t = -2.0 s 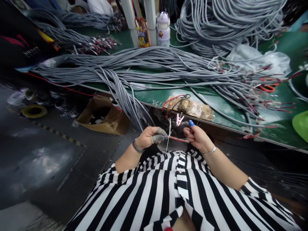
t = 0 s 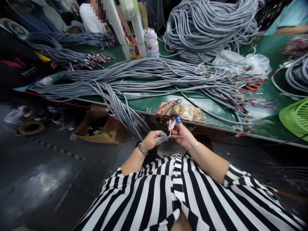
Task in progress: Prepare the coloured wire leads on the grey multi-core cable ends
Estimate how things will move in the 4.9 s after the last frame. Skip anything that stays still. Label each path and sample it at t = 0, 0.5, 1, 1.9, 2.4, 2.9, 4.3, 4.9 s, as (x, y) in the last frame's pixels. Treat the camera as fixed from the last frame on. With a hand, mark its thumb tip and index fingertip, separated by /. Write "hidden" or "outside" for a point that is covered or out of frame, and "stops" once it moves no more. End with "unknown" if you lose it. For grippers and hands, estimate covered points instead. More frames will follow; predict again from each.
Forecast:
grey multi-core cable with coloured leads: (168, 137) (164, 155) (163, 134) (164, 142) (149, 145) hidden hidden hidden
grey multi-core cable with coloured leads: hidden hidden hidden hidden hidden hidden (157, 156) (162, 143)
left hand: (166, 139)/(166, 141) (161, 154)/(162, 155) (162, 137)/(163, 137) (162, 145)/(164, 146) (147, 138)/(146, 131) (146, 111)/(148, 103) (152, 164)/(149, 165) (159, 149)/(162, 150)
right hand: (177, 117)/(173, 126) (179, 120)/(175, 128) (174, 121)/(174, 128) (180, 118)/(174, 128) (177, 125)/(175, 130) (190, 119)/(188, 119) (165, 144)/(164, 143) (167, 151)/(168, 146)

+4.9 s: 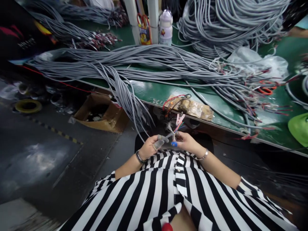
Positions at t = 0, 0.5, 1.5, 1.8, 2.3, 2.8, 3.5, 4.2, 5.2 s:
grey multi-core cable with coloured leads: (167, 137) (167, 138) (165, 139) (165, 141) (164, 148) (161, 134) (174, 127) (174, 133) (173, 127)
left hand: (164, 142)/(166, 143) (167, 144)/(167, 141) (165, 143)/(165, 140) (163, 141)/(164, 142) (159, 147)/(161, 149) (157, 136)/(160, 135) (172, 127)/(173, 128) (171, 134)/(172, 135) (170, 128)/(171, 128)
right hand: (171, 145)/(172, 140) (172, 138)/(170, 139) (177, 138)/(175, 136) (177, 146)/(172, 146) (175, 145)/(170, 147) (189, 125)/(188, 134) (185, 112)/(181, 122) (189, 113)/(183, 123) (185, 114)/(179, 123)

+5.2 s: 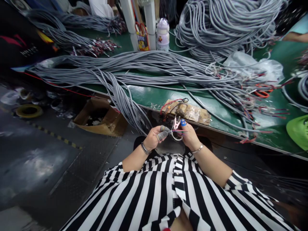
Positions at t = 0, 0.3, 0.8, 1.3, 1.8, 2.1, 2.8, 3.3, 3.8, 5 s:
grey multi-core cable with coloured leads: (170, 132) (172, 132) (169, 142) (160, 140) (163, 148) (165, 148) (169, 130) (172, 132) (166, 143) hidden
left hand: (167, 133)/(169, 133) (170, 132)/(170, 132) (166, 144)/(167, 144) (158, 142)/(160, 143) (163, 149)/(165, 153) (162, 150)/(166, 151) (168, 132)/(170, 130) (172, 134)/(173, 132) (165, 148)/(167, 144) (149, 121)/(152, 115)
right hand: (182, 119)/(176, 127) (180, 117)/(175, 125) (187, 119)/(179, 127) (174, 150)/(166, 137) (167, 148)/(166, 150) (181, 135)/(181, 139) (180, 117)/(178, 126) (181, 118)/(177, 126) (187, 120)/(179, 128) (196, 122)/(194, 125)

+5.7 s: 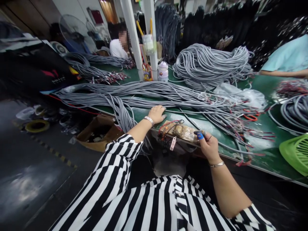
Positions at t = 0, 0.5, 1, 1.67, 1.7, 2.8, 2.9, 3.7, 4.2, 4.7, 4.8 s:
grey multi-core cable with coloured leads: hidden (168, 109) (181, 159) (157, 159) (157, 158) (163, 160) (162, 161) (155, 170) (159, 176) (161, 170) (161, 170)
left hand: (166, 116)/(165, 110) (170, 115)/(167, 115) (177, 165)/(177, 164) (154, 165)/(158, 157) (155, 164)/(159, 156) (161, 164)/(162, 161) (161, 164)/(161, 161) (154, 171)/(155, 171) (154, 175)/(157, 174) (161, 173)/(162, 170) (161, 172)/(162, 171)
right hand: (198, 134)/(195, 135) (199, 135)/(196, 134) (193, 144)/(191, 141) (154, 164)/(155, 167) (155, 163)/(156, 167) (173, 161)/(174, 161) (171, 166)/(171, 166) (163, 173)/(155, 168) (176, 154)/(178, 159) (162, 171)/(168, 172) (162, 165)/(169, 168)

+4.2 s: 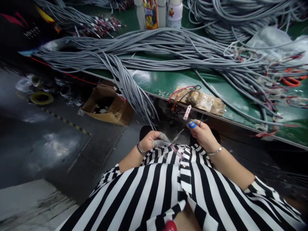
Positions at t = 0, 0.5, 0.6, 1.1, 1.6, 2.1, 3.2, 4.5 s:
grey multi-core cable with coloured leads: (169, 144) (172, 139) (172, 139) (173, 128) (179, 120) (182, 123) (175, 134) (172, 122)
left hand: (165, 143)/(167, 142) (172, 141)/(173, 139) (172, 141)/(173, 139) (170, 131)/(170, 128) (177, 121)/(177, 120) (180, 124)/(178, 123) (173, 136)/(172, 134) (171, 125)/(170, 124)
right hand: (189, 124)/(190, 128) (175, 139)/(180, 140) (174, 134)/(181, 137) (197, 110)/(188, 120) (195, 105)/(187, 117) (194, 104)/(187, 115) (187, 127)/(182, 133) (186, 122)/(179, 122)

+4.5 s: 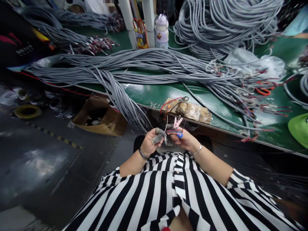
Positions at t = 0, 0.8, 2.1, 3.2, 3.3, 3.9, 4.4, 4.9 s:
grey multi-core cable with coloured leads: (164, 133) (161, 131) (167, 152) (164, 141) (164, 144) (162, 137) (170, 130) (174, 132)
left hand: (162, 136)/(162, 135) (159, 134)/(160, 132) (164, 151)/(164, 149) (163, 145)/(162, 144) (163, 145)/(162, 151) (158, 140)/(162, 137) (167, 132)/(169, 129) (171, 134)/(171, 135)
right hand: (177, 132)/(171, 132) (180, 133)/(181, 140) (182, 122)/(174, 130) (168, 142)/(165, 144) (169, 145)/(165, 147) (188, 128)/(187, 137) (181, 117)/(177, 126) (181, 117)/(176, 124)

